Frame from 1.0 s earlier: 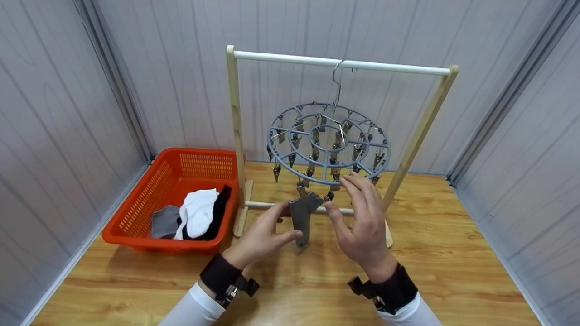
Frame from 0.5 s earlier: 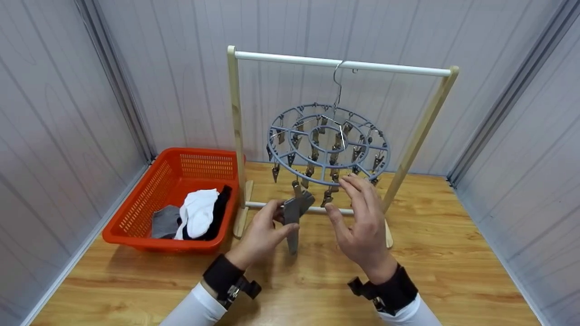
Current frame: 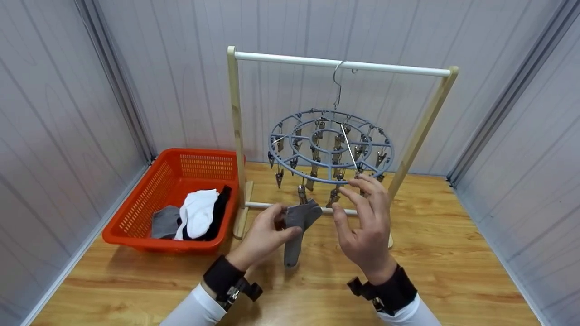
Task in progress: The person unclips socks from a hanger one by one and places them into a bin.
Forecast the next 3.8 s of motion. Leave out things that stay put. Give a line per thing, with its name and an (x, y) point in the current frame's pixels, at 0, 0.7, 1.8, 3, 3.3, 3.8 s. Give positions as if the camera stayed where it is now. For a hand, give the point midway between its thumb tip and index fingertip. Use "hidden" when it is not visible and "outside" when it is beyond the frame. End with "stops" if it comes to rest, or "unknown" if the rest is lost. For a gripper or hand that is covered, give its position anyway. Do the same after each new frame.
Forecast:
gray sock: (298, 225) (304, 231) (305, 230) (295, 245) (292, 243) (270, 235)
left hand: (295, 219) (306, 231) (304, 230) (299, 231) (295, 229) (275, 214)
right hand: (336, 195) (321, 197) (323, 195) (327, 195) (325, 194) (343, 190)

